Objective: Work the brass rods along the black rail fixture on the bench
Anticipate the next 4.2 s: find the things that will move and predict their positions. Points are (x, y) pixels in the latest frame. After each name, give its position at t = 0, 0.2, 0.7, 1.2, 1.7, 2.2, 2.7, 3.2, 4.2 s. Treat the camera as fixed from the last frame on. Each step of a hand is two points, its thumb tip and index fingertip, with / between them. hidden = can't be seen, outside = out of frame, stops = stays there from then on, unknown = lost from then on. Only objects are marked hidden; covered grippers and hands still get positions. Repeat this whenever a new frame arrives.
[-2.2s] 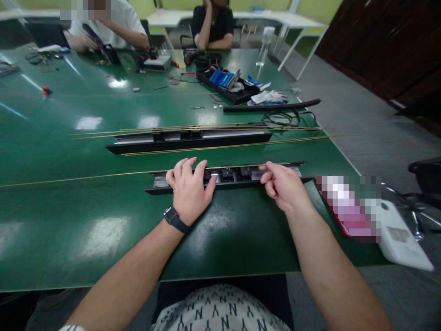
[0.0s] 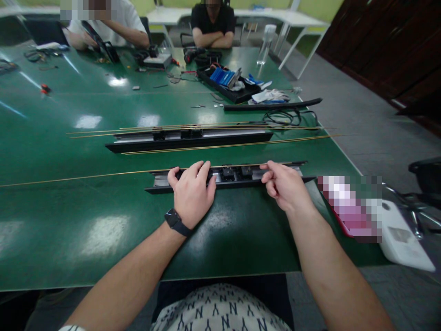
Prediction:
left hand: (212, 176)/(212, 164) (214, 176)/(213, 162) (221, 179)/(214, 164) (218, 178)/(214, 163) (209, 180)/(212, 162) (214, 178)/(213, 163) (219, 178)/(215, 163) stops

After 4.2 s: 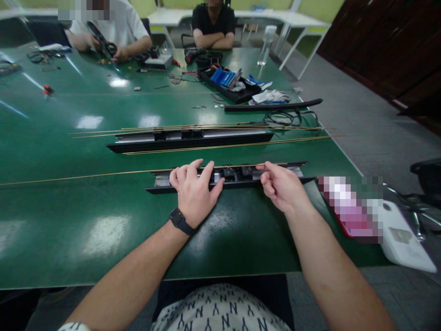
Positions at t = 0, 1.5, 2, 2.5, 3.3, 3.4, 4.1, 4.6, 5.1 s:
left hand: (220, 179)/(213, 164) (222, 179)/(221, 172) (223, 180)/(222, 172) (222, 180)/(220, 172) (219, 178)/(207, 164) (217, 177)/(206, 164) (212, 175)/(200, 162) (210, 175)/(194, 161) (211, 175)/(200, 163)

